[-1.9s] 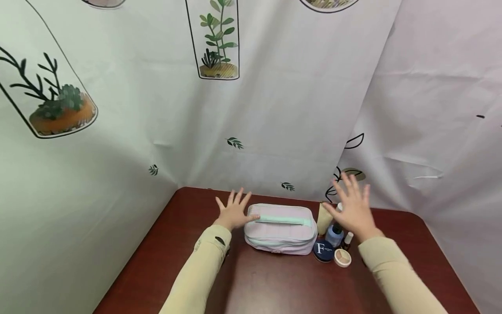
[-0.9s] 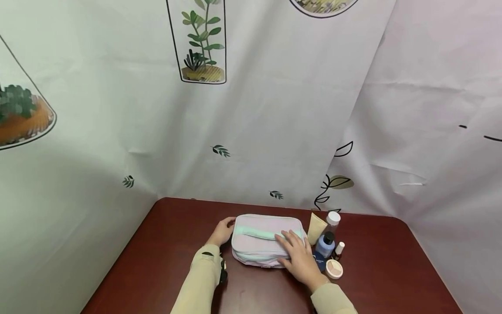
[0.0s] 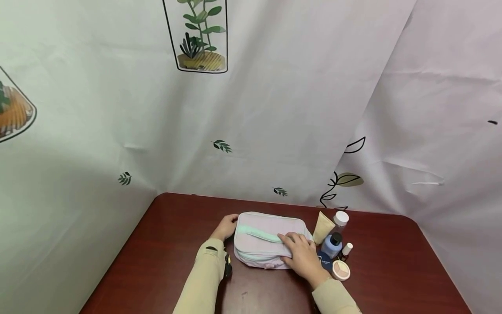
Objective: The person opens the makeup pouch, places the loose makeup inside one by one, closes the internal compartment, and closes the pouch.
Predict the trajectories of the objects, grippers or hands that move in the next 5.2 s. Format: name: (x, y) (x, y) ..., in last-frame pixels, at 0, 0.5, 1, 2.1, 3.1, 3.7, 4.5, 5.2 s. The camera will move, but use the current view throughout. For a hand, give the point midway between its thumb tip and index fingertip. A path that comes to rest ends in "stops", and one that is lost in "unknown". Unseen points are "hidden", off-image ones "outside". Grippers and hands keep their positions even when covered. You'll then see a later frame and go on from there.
lilac makeup pouch with mint lining: (273, 241) (272, 242) (272, 238) (272, 240) (270, 245) (272, 245) (266, 249) (269, 250)
left hand: (238, 222) (233, 224) (230, 230) (236, 261) (264, 268) (243, 256) (240, 245) (246, 255)

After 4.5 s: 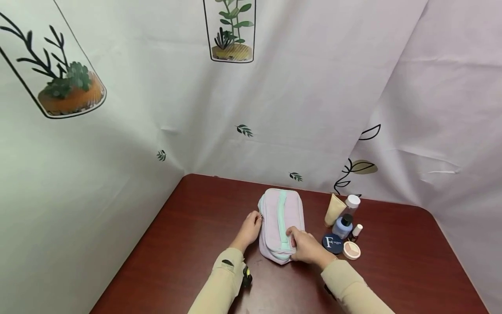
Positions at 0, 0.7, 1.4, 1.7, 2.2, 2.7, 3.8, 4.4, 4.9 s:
lilac makeup pouch with mint lining: (281, 226) (284, 226) (283, 226) (285, 221) (282, 214) (277, 218) (281, 218) (282, 217) (284, 215)
left hand: (258, 221) (263, 230) (257, 228) (258, 230) (263, 237) (242, 236) (241, 227) (245, 232) (254, 233)
right hand: (287, 251) (287, 251) (284, 245) (285, 235) (277, 229) (288, 222) (282, 230) (284, 223) (285, 219)

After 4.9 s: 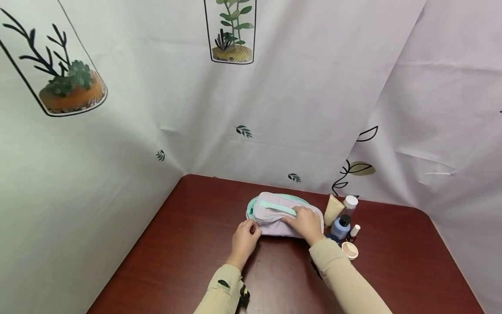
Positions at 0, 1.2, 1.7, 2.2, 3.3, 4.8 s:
lilac makeup pouch with mint lining: (283, 215) (277, 232) (279, 232) (282, 234) (278, 235) (283, 231)
left hand: (253, 233) (241, 226) (253, 231) unknown
right hand: (284, 219) (290, 229) (299, 226) (299, 229) (310, 240) (314, 221)

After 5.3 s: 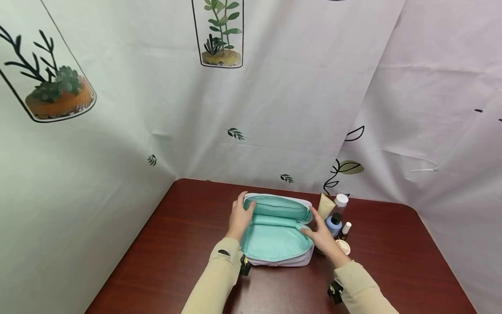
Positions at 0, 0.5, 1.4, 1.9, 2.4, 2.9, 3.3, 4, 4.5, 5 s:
small dark red bottle with white cap: (344, 231) (344, 231) (344, 231) (346, 231) (356, 210) (313, 203) (282, 205) (264, 201) (262, 204) (262, 205)
right hand: (305, 220) (304, 219) (349, 226) (348, 223) (359, 198) (311, 193) (280, 192) (264, 200) (261, 204) (260, 204)

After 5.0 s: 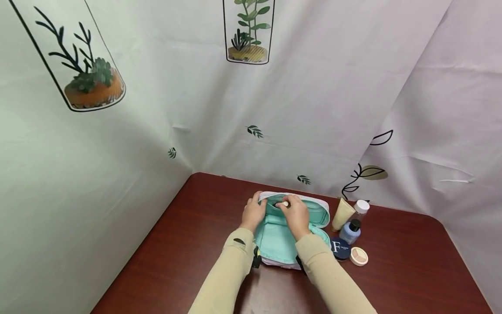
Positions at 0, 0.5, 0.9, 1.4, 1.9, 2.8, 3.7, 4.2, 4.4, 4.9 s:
small round cream compact: (358, 256) (358, 256) (358, 256) (358, 256) (358, 256) (358, 256) (360, 256) (377, 231) (367, 211) (315, 202)
right hand: (277, 204) (273, 206) (270, 212) (277, 204) (280, 204) (358, 218) (359, 257) (379, 228) (372, 211) (316, 202)

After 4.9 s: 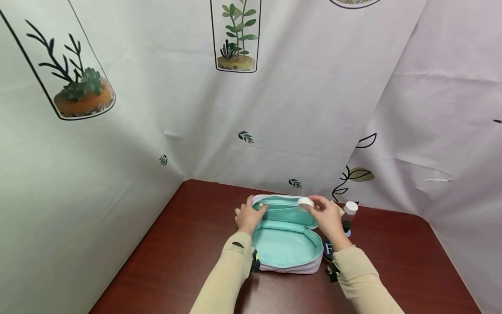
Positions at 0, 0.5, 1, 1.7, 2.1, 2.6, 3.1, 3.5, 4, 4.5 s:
small round cream compact: (306, 204) (278, 206) (277, 210) (278, 216) stops
round navy compact with letter F: (329, 250) (329, 250) (329, 250) (329, 250) (329, 250) (332, 251) (332, 256) (333, 252) (324, 233) (296, 209)
right hand: (306, 204) (277, 209) (277, 212) (282, 215) (310, 221) (326, 251) (329, 259) (327, 254) (318, 232) (296, 211)

